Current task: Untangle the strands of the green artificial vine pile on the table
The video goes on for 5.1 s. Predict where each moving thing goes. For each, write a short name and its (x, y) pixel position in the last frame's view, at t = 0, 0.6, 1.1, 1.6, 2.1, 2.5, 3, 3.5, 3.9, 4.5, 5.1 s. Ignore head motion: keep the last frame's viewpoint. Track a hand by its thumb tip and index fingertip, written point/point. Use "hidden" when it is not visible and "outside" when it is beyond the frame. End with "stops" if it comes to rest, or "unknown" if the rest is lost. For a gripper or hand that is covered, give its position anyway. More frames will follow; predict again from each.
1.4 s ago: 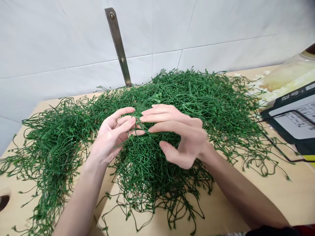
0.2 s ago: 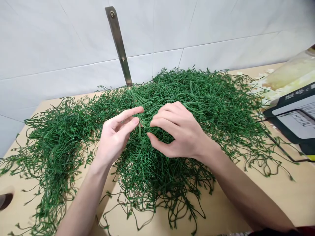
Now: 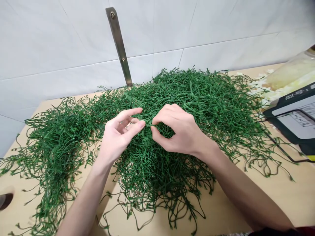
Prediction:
green artificial vine sprig: (146, 123) (149, 124) (151, 127) (148, 127) (146, 123) (147, 122) (148, 121) (149, 122) (150, 123) (151, 124) (155, 128)
left hand: (145, 124)/(143, 111) (154, 124)/(149, 124) (157, 130)/(152, 126) (151, 126)/(147, 123) (145, 123)/(145, 123) (142, 122)/(146, 125) (145, 123)/(148, 124) (146, 124)/(148, 125) (147, 125)/(148, 129) (149, 127)/(150, 128) (150, 131)/(154, 132)
right hand: (154, 127)/(154, 129) (151, 130)/(155, 132) (151, 129)/(161, 139) (157, 128)/(153, 137) (152, 126)/(149, 124) (152, 123)/(148, 125) (152, 122)/(150, 124) (145, 123)/(150, 131) (154, 126)/(156, 129) (152, 122)/(154, 130) (159, 130)/(161, 141)

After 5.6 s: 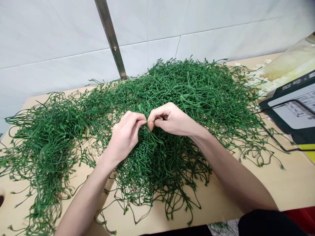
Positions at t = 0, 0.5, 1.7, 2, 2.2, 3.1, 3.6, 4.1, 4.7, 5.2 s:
green artificial vine sprig: (147, 121) (146, 110) (139, 110) (139, 109) (143, 112) (145, 121) (146, 118) (148, 121) stops
left hand: (143, 121)/(146, 126) (141, 116)/(141, 117) (141, 120)/(131, 98) (142, 120)/(135, 99) (140, 126)/(138, 101) (145, 124)/(132, 115) (146, 119)/(132, 120) (145, 124)/(138, 126) (148, 121)/(130, 124) (148, 123)/(130, 125)
right hand: (157, 123)/(150, 132) (153, 110)/(156, 119) (141, 129)/(145, 134) (141, 128)/(142, 119) (159, 109)/(161, 112) (146, 135)/(146, 122) (143, 129)/(149, 128) (151, 125)/(152, 136) (150, 126)/(148, 135) (150, 126)/(148, 136)

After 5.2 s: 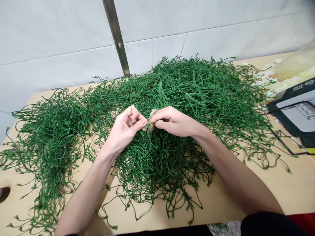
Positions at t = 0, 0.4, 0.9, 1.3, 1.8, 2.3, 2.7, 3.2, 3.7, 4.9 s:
green artificial vine sprig: (150, 120) (149, 117) (149, 113) (152, 110) (154, 117) (149, 122) (147, 116) (152, 118) (155, 117) (147, 113)
left hand: (152, 120)/(133, 122) (146, 116)/(129, 120) (150, 117)/(133, 122) (147, 120)/(137, 126) (151, 119)/(132, 123) (151, 121)/(133, 121) (149, 117)/(131, 119) (154, 120)/(137, 120) (155, 124)/(141, 126) (146, 115)/(132, 119)
right hand: (154, 124)/(152, 134) (162, 119)/(155, 127) (147, 118)/(148, 127) (153, 117)/(152, 124) (153, 118)/(154, 127) (158, 119)/(152, 128) (151, 114)/(150, 122) (150, 122)/(157, 128) (150, 127)/(157, 135) (146, 119)/(148, 127)

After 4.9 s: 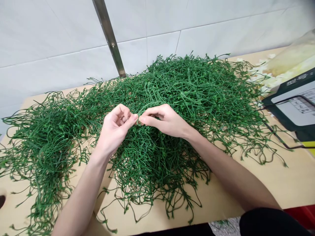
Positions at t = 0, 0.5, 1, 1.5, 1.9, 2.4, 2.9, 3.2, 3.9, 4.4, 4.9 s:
green artificial vine sprig: (142, 113) (145, 118) (143, 116) (137, 105) (139, 107) (145, 119) (148, 123) (149, 123) (141, 119) (145, 118) (143, 118)
left hand: (140, 116)/(127, 121) (145, 121)/(134, 125) (144, 119)/(126, 122) (126, 112)/(124, 107) (131, 113)/(129, 112) (141, 120)/(141, 122) (143, 122)/(141, 128) (145, 125)/(143, 129) (141, 120)/(139, 124) stops
right hand: (141, 120)/(143, 128) (145, 122)/(145, 132) (152, 121)/(145, 132) (154, 110)/(160, 107) (149, 110)/(147, 110) (146, 125)/(157, 125) (151, 124)/(155, 134) (151, 124)/(156, 133) (142, 125)/(140, 118) (146, 118)/(150, 120) (147, 115)/(151, 116)

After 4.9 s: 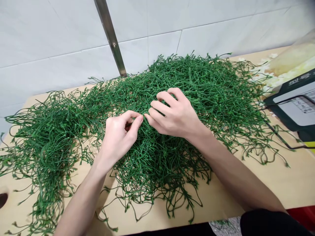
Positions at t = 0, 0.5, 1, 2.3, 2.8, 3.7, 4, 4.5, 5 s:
green artificial vine sprig: (144, 117) (146, 118) (147, 119) (147, 120) (151, 122) (142, 115) (142, 114) (145, 115) (148, 117)
left hand: (141, 118)/(141, 123) (142, 119)/(143, 123) (144, 120)/(144, 125) (143, 121)/(142, 123) (145, 123)/(149, 124) (139, 116)/(139, 119) (138, 116)/(140, 117) (143, 118)/(143, 121) (149, 119)/(147, 124)
right hand: (148, 114)/(152, 115) (148, 117)/(150, 118) (148, 118)/(148, 122) (150, 120)/(151, 126) (152, 123)/(157, 129) (142, 121)/(145, 116) (144, 116)/(145, 113) (147, 118)/(146, 121) (151, 119)/(153, 127)

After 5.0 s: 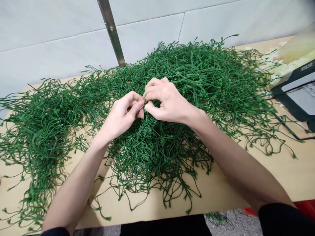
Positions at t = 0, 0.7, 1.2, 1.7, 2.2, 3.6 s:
green artificial vine sprig: (145, 102) (139, 101) (145, 102) (146, 104) (142, 107) (125, 95)
left hand: (145, 103)/(143, 108) (140, 97)/(139, 100) (141, 103)/(140, 103) (140, 106)/(142, 106) (136, 102)/(137, 101) (127, 81)/(122, 90)
right hand: (147, 104)/(150, 112) (143, 106)/(141, 105) (145, 105)/(154, 107) (144, 105)/(156, 113) (151, 104)/(145, 108) (149, 93)/(139, 98)

